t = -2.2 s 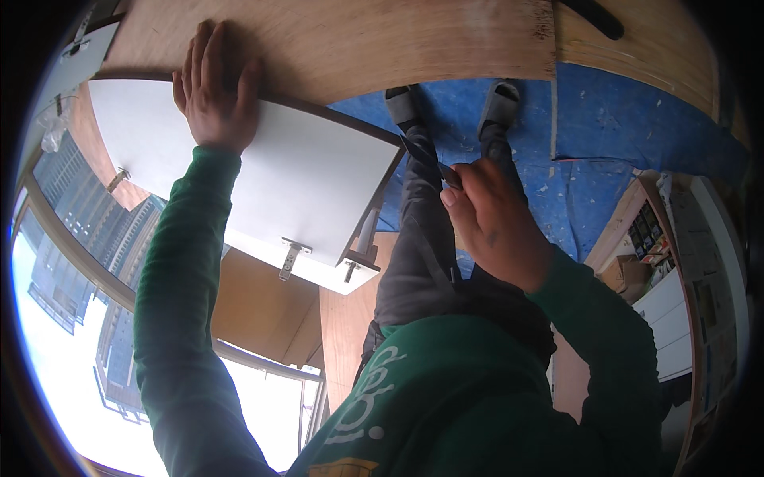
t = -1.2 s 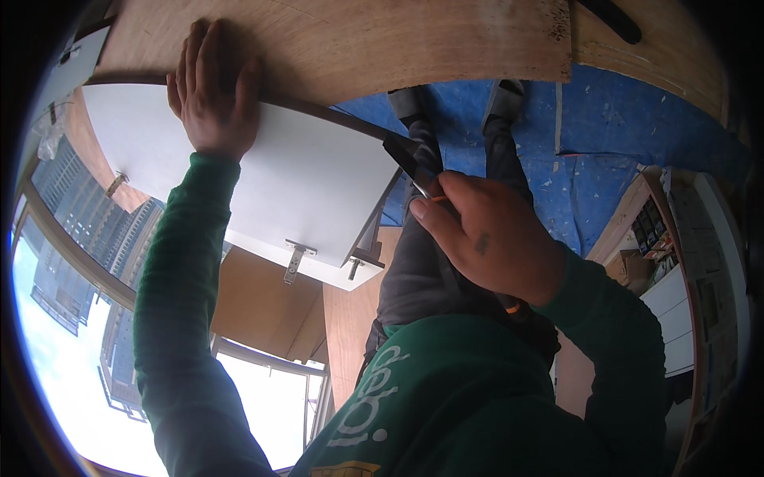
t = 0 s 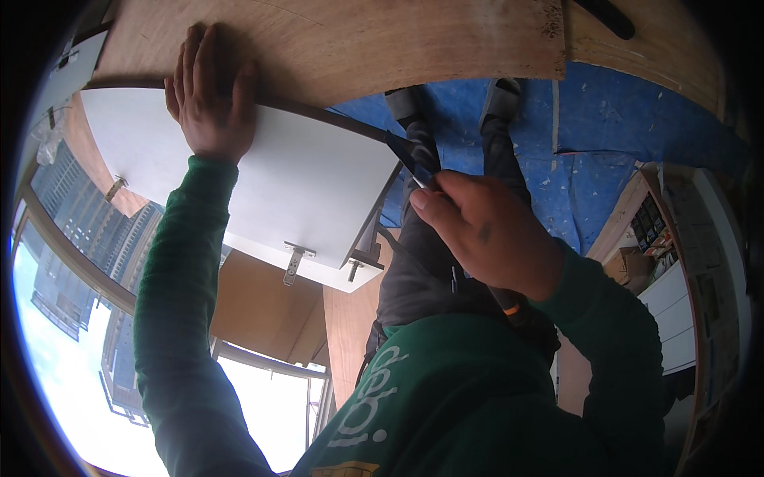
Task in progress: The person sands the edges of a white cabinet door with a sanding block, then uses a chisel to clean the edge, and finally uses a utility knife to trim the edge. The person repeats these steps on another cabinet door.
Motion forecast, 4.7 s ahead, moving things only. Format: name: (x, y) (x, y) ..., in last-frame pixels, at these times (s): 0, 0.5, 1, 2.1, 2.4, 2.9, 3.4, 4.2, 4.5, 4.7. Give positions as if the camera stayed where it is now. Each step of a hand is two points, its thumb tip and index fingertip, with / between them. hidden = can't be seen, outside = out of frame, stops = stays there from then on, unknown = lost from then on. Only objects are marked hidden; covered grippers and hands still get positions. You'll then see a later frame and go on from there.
black and orange utility knife: (436, 194) (434, 195) (467, 174) (475, 186) (464, 167) (454, 152) (453, 152) (452, 147) (454, 153) (464, 163)
right hand: (418, 200)/(446, 221) (416, 201)/(443, 224) (446, 168)/(436, 162) (449, 144)/(442, 157) (432, 131)/(430, 145) (400, 130)/(417, 146) (400, 131)/(413, 145) (404, 136)/(423, 146) (404, 136)/(424, 149) (407, 134)/(427, 154)

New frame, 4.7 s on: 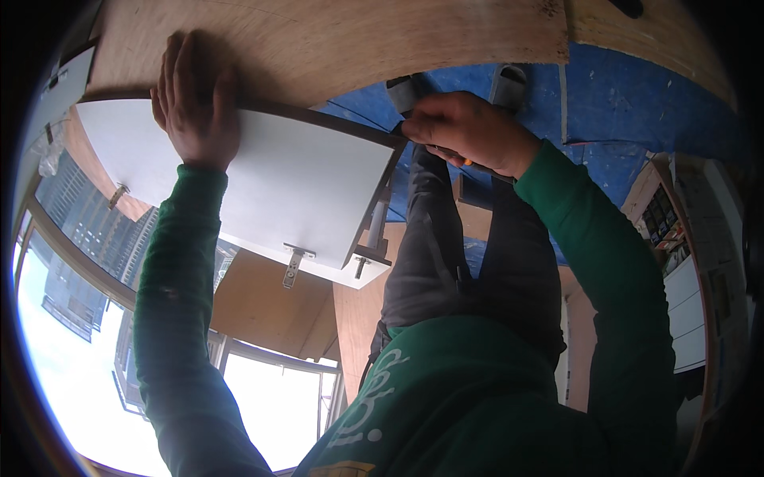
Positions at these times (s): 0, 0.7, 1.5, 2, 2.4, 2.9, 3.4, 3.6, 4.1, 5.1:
white cabinet door with hinges: (240, 180) (237, 179) (235, 179) (235, 180) (235, 179) (234, 180) (229, 179) (211, 178) (214, 177) (220, 176)
black and orange utility knife: (463, 159) (474, 192) (472, 204) (469, 204) (466, 206) (461, 208) (657, 83) (672, 22) hidden hidden
right hand: (401, 129)/(424, 150) (413, 130)/(423, 157) (415, 135)/(422, 162) (409, 135)/(416, 164) stops

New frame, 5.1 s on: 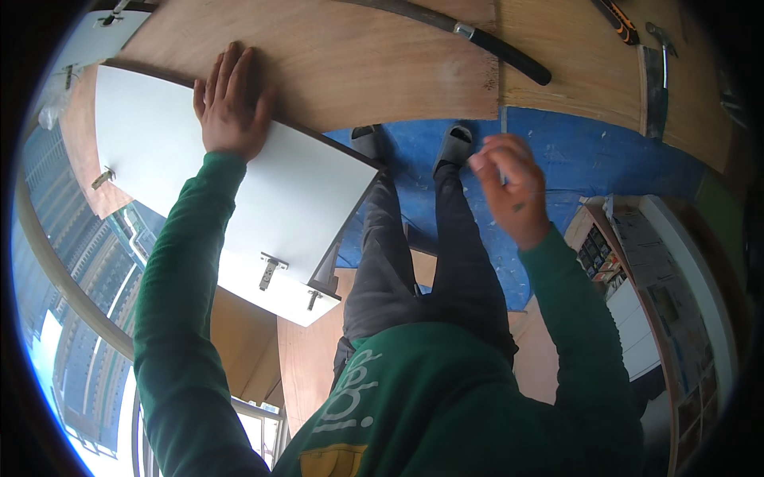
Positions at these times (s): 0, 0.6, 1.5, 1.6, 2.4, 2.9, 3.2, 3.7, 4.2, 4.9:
plywood sanding block: (653, 92) (658, 79) (406, 195) (412, 197) (418, 201) (407, 201) (405, 199) (402, 202) (396, 210) (393, 197)
right hand: (479, 162)/(483, 152) (641, 74)/(663, 71) (393, 183)/(402, 149) (398, 183)/(406, 152) (405, 179)/(403, 155) (392, 186)/(400, 157) (391, 185)/(399, 151) (390, 187)/(398, 153) (393, 191)/(402, 156) (385, 188)/(406, 148)

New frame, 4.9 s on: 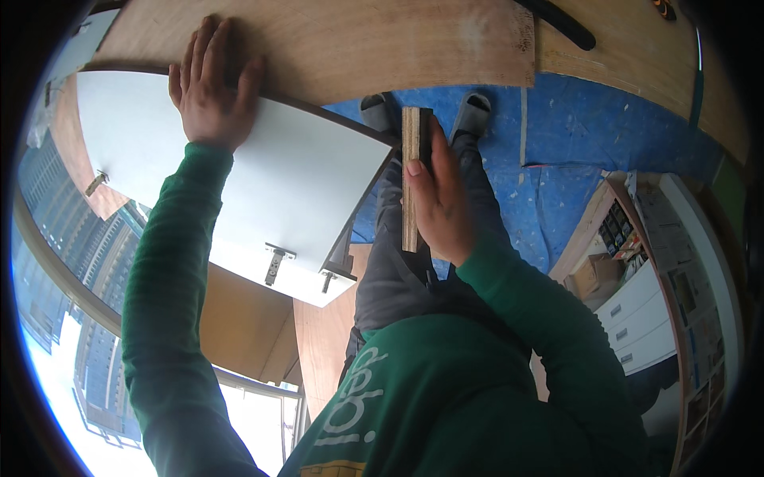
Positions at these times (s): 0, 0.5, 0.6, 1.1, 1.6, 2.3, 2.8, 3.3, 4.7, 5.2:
white cabinet door with hinges: (227, 167) (229, 169) (229, 169) (230, 168) (228, 167) (225, 168) (223, 167) (222, 166) (203, 170) (205, 163)
plywood sanding block: (415, 175) (405, 160) (399, 163) (409, 160) (428, 173) (440, 169) (437, 186) (437, 175) outside outside
right hand: (406, 165)/(430, 117) (397, 121)/(403, 112) (393, 122)/(402, 113) (403, 129)/(407, 111) (404, 167)/(441, 124) (415, 185)/(445, 126) (419, 190)/(429, 132) (422, 165)/(430, 122) (597, 14)/(613, 0) (338, 241)/(337, 230)

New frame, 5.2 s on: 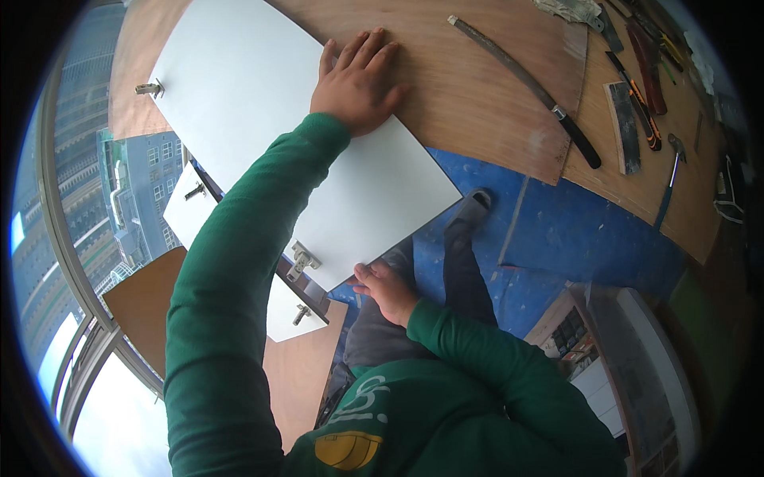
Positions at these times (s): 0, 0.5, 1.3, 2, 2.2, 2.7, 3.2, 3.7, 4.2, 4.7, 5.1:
white cabinet door with hinges: (284, 141) (331, 105) (343, 104) (337, 127) (336, 133) (323, 132) stops
long metal file with black handle: (535, 87) (535, 87) (538, 89) (539, 216) (520, 218) (499, 205) (504, 159) (512, 159) (512, 160) (508, 165) (507, 145)
left hand: (401, 83)/(392, 41) (409, 50)/(394, 5) (483, 194)/(507, 136) (442, 203)/(478, 164) (426, 87)/(421, 28) (391, 28)/(364, 2) stops
right hand: (355, 268)/(351, 261) (426, 219)/(416, 219) (557, 121)/(569, 112) (518, 255)/(516, 248) (503, 246)/(504, 235) (490, 241)/(501, 214) (491, 202)/(508, 172) (497, 200)/(513, 168) (498, 200)/(516, 167) (498, 204)/(512, 173) (499, 188)/(513, 156)

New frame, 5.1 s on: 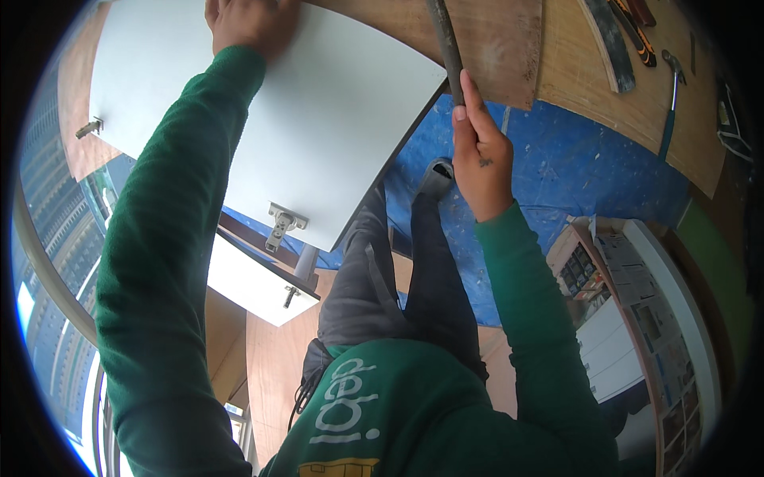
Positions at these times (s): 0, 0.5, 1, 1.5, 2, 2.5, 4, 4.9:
long metal file with black handle: (454, 69) (432, 166) (438, 134) (434, 164) (441, 140) (444, 94) (445, 139) (447, 124)
right hand: (458, 123)/(469, 83) (438, 193)/(438, 204) (443, 159)/(445, 183) (438, 184)/(440, 206) (448, 166)/(447, 190) (455, 122)/(454, 153) (453, 156)/(456, 184) (453, 146)/(452, 174)

